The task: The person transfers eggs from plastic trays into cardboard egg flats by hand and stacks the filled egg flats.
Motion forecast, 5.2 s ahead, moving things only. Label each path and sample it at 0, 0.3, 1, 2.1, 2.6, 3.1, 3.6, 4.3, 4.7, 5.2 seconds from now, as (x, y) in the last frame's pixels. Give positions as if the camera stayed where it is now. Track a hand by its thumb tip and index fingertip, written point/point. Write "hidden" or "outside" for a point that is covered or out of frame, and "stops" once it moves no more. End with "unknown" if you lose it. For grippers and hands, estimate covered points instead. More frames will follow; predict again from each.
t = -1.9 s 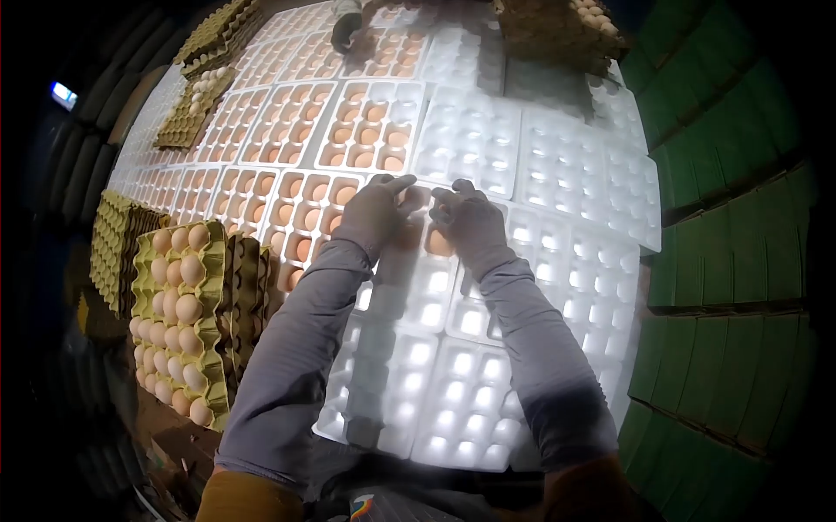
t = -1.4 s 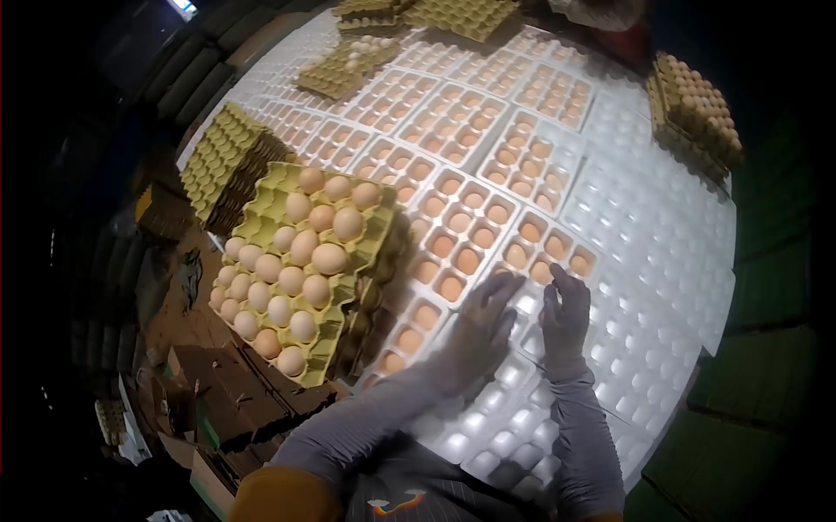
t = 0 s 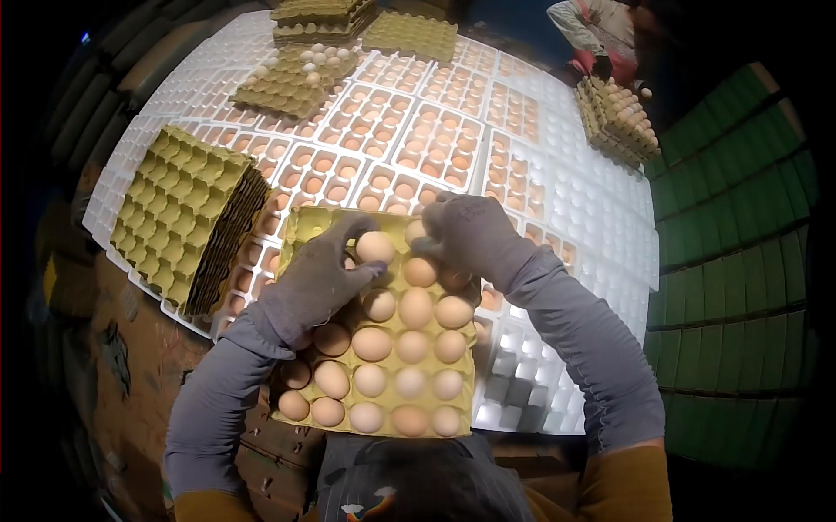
handful of brown eggs: (371, 251) (403, 229) (536, 342) hidden hidden hidden hidden hidden hidden hidden
handful of brown eggs: (422, 235) (485, 217) (599, 329) hidden hidden hidden hidden hidden hidden hidden
handful of brown eggs: hidden hidden hidden hidden hidden (378, 304) (289, 332) (337, 365) (511, 362) hidden
handful of brown eggs: hidden hidden hidden hidden (458, 320) (420, 313) (492, 331) (587, 383) (562, 369) (557, 365)
left hand: (385, 271)/(383, 240) (427, 278)/(412, 255) (560, 355)/(526, 323) (555, 336)/(558, 310) (534, 415)/(550, 394) (371, 301)/(377, 268) (290, 344)/(286, 307) (358, 389)/(342, 349) (516, 383)/(517, 362) (528, 384)/(532, 362)
right hand: (427, 241)/(439, 230) (494, 231)/(477, 207) (613, 323)/(587, 315) (557, 292)/(560, 267) (524, 331)/(520, 308) (428, 299)/(438, 279) (485, 332)/(474, 302) (608, 376)/(576, 366) (551, 381)/(562, 363) (552, 386)/(559, 366)

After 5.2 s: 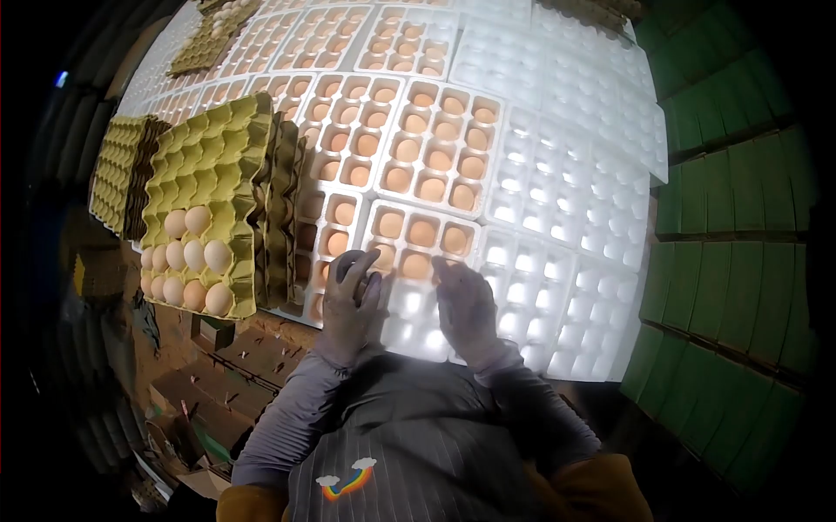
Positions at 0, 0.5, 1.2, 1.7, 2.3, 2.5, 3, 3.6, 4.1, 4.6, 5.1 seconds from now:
handful of brown eggs: hidden hidden (107, 227) (143, 256) (150, 247) (161, 246) (318, 353) (413, 307) hidden hidden hidden
handful of brown eggs: hidden hidden (193, 257) (183, 245) (170, 266) (267, 280) (441, 336) (516, 363) hidden hidden hidden
handful of brown eggs: hidden hidden hidden hidden hidden hidden hidden hidden hidden (197, 299) (169, 301)
left hand: (383, 281)/(382, 248) (314, 353)/(311, 327) (95, 212)/(114, 211) (147, 267)/(144, 244) (153, 268)/(151, 247) (159, 266)/(159, 245) (320, 379)/(318, 343) (432, 322)/(436, 293) (439, 357)/(448, 336) (174, 338)/(154, 317) (136, 296)/(132, 270)
right hand: (441, 291)/(437, 258) (290, 285)/(272, 250) (189, 255)/(201, 228) (183, 268)/(186, 240) (156, 287)/(178, 231) (274, 262)/(272, 236) (423, 353)/(431, 329) (499, 347)/(514, 326) (464, 339)/(469, 319) (327, 302)/(328, 274) (154, 306)/(179, 266)

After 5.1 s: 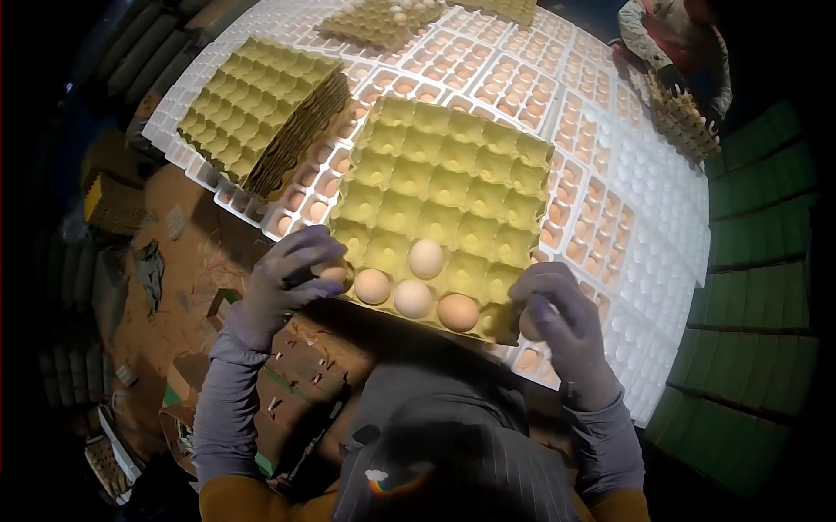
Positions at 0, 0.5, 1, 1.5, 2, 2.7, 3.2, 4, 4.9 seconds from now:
yellow-green cardboard egg flat: (438, 213) (438, 213) (438, 213) (438, 213) (438, 213) (438, 213) (412, 164) (260, 97) (255, 96)
handful of brown eggs: (334, 274) (342, 266) (409, 280) (621, 381) (624, 371) hidden hidden hidden hidden
handful of brown eggs: (533, 322) (437, 239) (609, 315) (640, 408) (635, 377) hidden hidden hidden hidden
left hand: (334, 284)/(334, 246) (354, 288)/(360, 247) (417, 314)/(420, 270) (608, 401)/(621, 375) (622, 376)/(632, 364) (505, 299)/(507, 255) (303, 250)/(273, 193) (234, 159)/(201, 155) (333, 88)/(350, 90)
right hand: (511, 324)/(517, 284) (437, 269)/(444, 234) (649, 292)/(594, 289) (626, 408)/(643, 398) (631, 378)/(639, 362) (581, 340)/(607, 292) (499, 318)/(488, 311) (494, 268)/(484, 232) (394, 167)/(412, 160)

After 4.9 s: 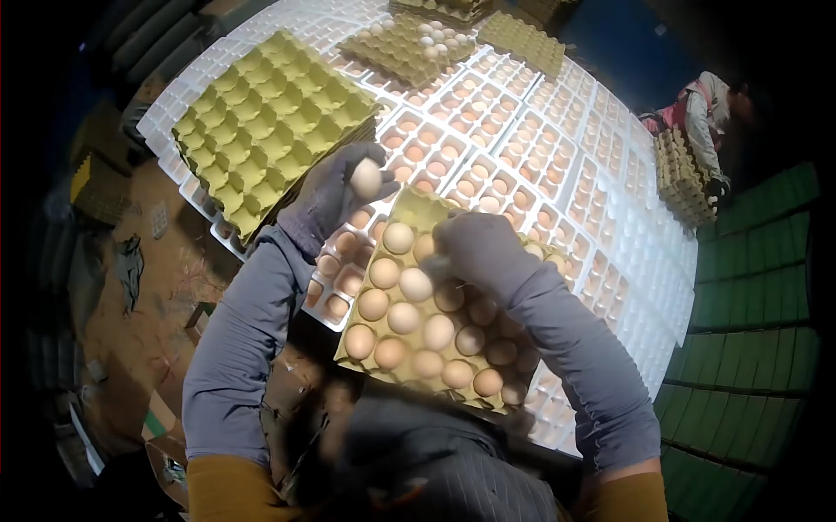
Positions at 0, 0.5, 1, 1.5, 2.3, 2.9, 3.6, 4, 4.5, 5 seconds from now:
stack of egg-filled cardboard flats: (444, 307) (444, 307) (444, 307) (444, 307) (444, 307) (444, 307) (461, 308) (474, 316) stops
handful of brown eggs: (366, 179) (379, 222) (389, 252) (612, 450) hidden hidden hidden hidden hidden hidden
handful of brown eggs: (431, 248) (419, 276) (583, 360) (622, 465) (630, 447) hidden hidden hidden hidden hidden
handful of brown eggs: hidden hidden hidden hidden hidden hidden hidden (488, 247) (513, 249) (473, 273)
handful of brown eggs: hidden hidden hidden hidden hidden hidden hidden (562, 262) (535, 254) (509, 261)
left hand: (377, 155)/(393, 157) (381, 247)/(396, 225) (365, 278)/(395, 252) (602, 465)/(615, 446) (635, 444)/(649, 427) (506, 428)/(505, 412) (373, 317)/(387, 305) (471, 255)/(487, 228) (528, 252)/(514, 228) (462, 295)/(476, 263)
right hand: (432, 255)/(448, 246) (423, 287)/(425, 270) (593, 358)/(577, 322) (625, 461)/(625, 453) (636, 442)/(643, 433) (656, 409)/(660, 394) (542, 353)/(546, 312) (562, 274)/(570, 242) (535, 270)/(541, 245) (509, 282)/(507, 272)

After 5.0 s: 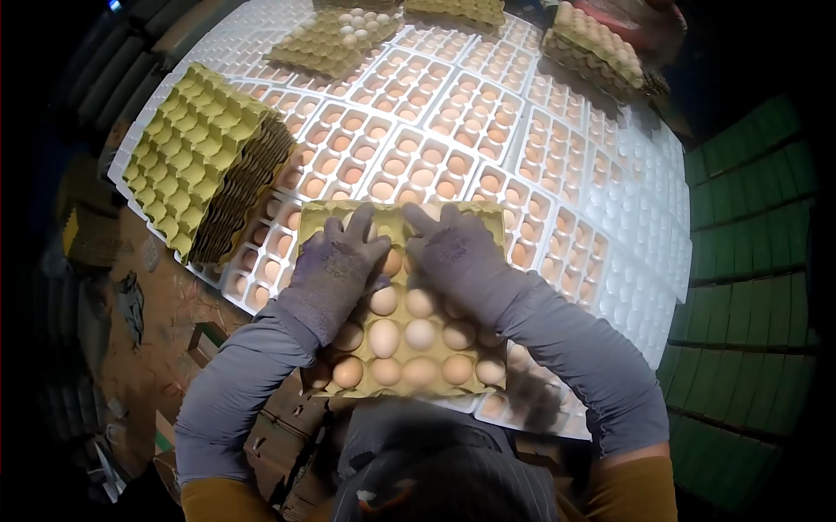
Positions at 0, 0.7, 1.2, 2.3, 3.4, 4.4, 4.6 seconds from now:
handful of brown eggs: (379, 254) (551, 388) (627, 388) hidden hidden hidden hidden
handful of brown eggs: (421, 235) (598, 390) (653, 406) hidden hidden hidden hidden
handful of brown eggs: hidden hidden hidden hidden (405, 289) (452, 290) (453, 286)
handful of brown eggs: hidden hidden hidden hidden (536, 226) (499, 282) (497, 283)
left hand: (372, 279)/(381, 243) (561, 368)/(552, 363) (622, 401)/(634, 384) (562, 428)/(579, 410) (428, 293)/(412, 265) (446, 304)/(458, 285) (444, 305)/(462, 286)
right hand: (422, 258)/(422, 247) (588, 405)/(591, 372) (646, 408)/(651, 400) (612, 387)/(621, 370) (544, 215)/(529, 202) (491, 307)/(496, 278) (497, 305)/(501, 282)

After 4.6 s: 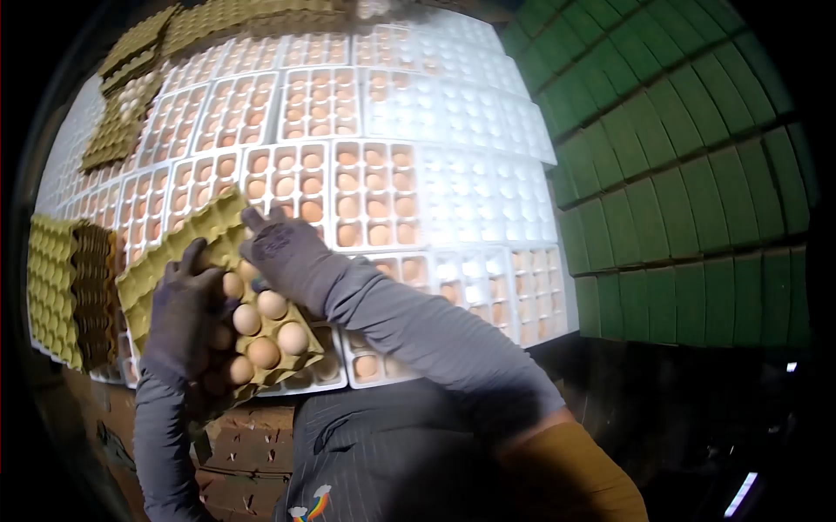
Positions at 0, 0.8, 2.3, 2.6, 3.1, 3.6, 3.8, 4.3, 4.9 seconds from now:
handful of brown eggs: (209, 281) (461, 263) hidden hidden hidden hidden hidden hidden hidden
handful of brown eggs: (252, 254) (482, 259) hidden hidden hidden hidden hidden hidden hidden
handful of brown eggs: hidden hidden (156, 382) (141, 371) (191, 354) (177, 347) (277, 280) (452, 203) hidden
handful of brown eggs: hidden hidden (238, 321) (194, 327) (286, 328) (487, 290) (518, 223) (471, 199) hidden
left hand: (211, 302)/(217, 276) (474, 268)/(470, 247) (168, 381)/(153, 360) (152, 376)/(146, 352) (194, 373)/(187, 345) (185, 375)/(178, 346) (295, 310)/(281, 269) (464, 205)/(457, 187) (457, 288)/(459, 253)
right hand: (265, 275)/(257, 252) (485, 267)/(476, 251) (240, 337)/(235, 298) (198, 339)/(197, 319) (287, 281)/(260, 321) (493, 271)/(471, 275) (511, 234)/(514, 216) (473, 199)/(467, 183) (460, 213)/(452, 194)

